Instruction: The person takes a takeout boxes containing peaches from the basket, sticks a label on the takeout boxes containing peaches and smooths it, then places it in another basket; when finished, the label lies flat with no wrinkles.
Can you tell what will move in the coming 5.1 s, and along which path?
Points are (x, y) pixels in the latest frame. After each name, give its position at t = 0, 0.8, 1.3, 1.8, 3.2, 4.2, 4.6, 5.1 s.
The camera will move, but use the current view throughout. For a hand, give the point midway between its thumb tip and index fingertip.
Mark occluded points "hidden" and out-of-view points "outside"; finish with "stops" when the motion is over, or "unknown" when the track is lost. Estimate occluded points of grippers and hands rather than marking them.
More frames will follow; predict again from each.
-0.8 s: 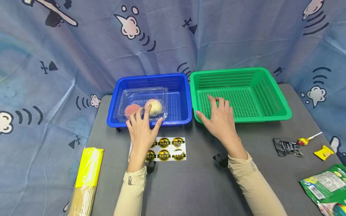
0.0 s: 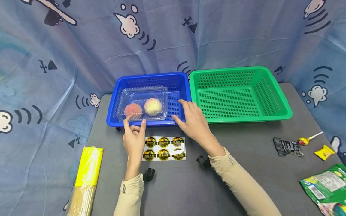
clear plastic box of peaches: (143, 103) (143, 103) (143, 103) (143, 103) (153, 92) (181, 91) (206, 103) (224, 121)
right hand: (181, 108) (165, 103) (165, 102) (164, 100) (178, 89) (215, 91) (243, 105) (265, 123)

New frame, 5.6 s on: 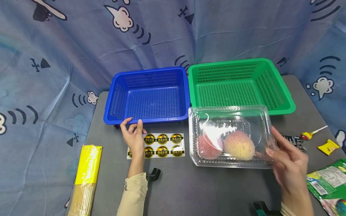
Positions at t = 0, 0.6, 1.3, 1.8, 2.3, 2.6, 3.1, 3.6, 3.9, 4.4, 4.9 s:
clear plastic box of peaches: (231, 137) (231, 144) (226, 147) stops
white sheet of labels: (156, 146) (156, 146) (156, 146) (156, 146) (156, 146) (156, 146) (156, 146) (156, 146) (157, 146) (163, 144) (163, 142)
round yellow and black label: (149, 139) (149, 139) (149, 139) (149, 139) (149, 139) (149, 139) (149, 139) (149, 139) (149, 139) (156, 136) (162, 134)
left hand: (143, 119) (143, 119) (143, 119) (143, 119) (142, 118) (142, 119) (145, 131) (143, 136) (143, 138) (148, 138) (153, 136)
right hand: (276, 139) (271, 146) (265, 150) (263, 148) (262, 148) (263, 147) (269, 143) (253, 144) (245, 145) (233, 144) (217, 142)

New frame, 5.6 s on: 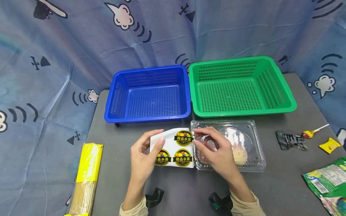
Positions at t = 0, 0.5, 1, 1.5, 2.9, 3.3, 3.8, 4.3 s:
white sheet of labels: (172, 148) (172, 149) (172, 149) (172, 150) (156, 157) stops
round yellow and black label: (183, 138) (183, 139) (184, 140) (183, 143) (223, 141) stops
left hand: (169, 135) (169, 135) (170, 134) (170, 134) (140, 141) (139, 144) (158, 139) (192, 141)
right hand: (200, 138) (198, 139) (199, 141) (200, 142) (234, 138) stops

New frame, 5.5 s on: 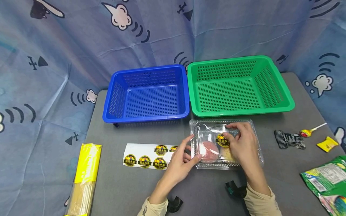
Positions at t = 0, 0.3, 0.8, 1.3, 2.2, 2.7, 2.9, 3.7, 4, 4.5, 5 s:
clear plastic box of peaches: (225, 144) (225, 145) (227, 145) (227, 145) (227, 146) (230, 148) (232, 149) (238, 118) (236, 104) (234, 89) (228, 84)
round yellow and black label: (224, 140) (224, 140) (225, 141) (226, 141) (226, 141) (230, 144) (233, 147) (234, 115) (233, 103) (232, 87) (227, 79)
left hand: (203, 144) (203, 145) (203, 144) (203, 145) (204, 146) (206, 146) (209, 147) (202, 123) (203, 113) (205, 99) (205, 91)
right hand: (231, 130) (234, 131) (239, 137) (264, 116) (269, 105) (268, 111) (269, 111) (272, 111) (272, 110) (273, 110) (270, 110)

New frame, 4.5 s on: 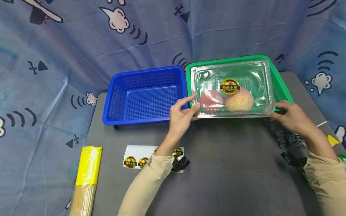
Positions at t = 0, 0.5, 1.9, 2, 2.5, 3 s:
clear plastic box of peaches: (232, 89) (226, 84) (227, 90) stops
round yellow and black label: (230, 87) (225, 79) (229, 85) (228, 86) (225, 87) (225, 88)
left hand: (203, 99) (203, 91) (213, 89) (214, 90) (216, 91) (208, 90)

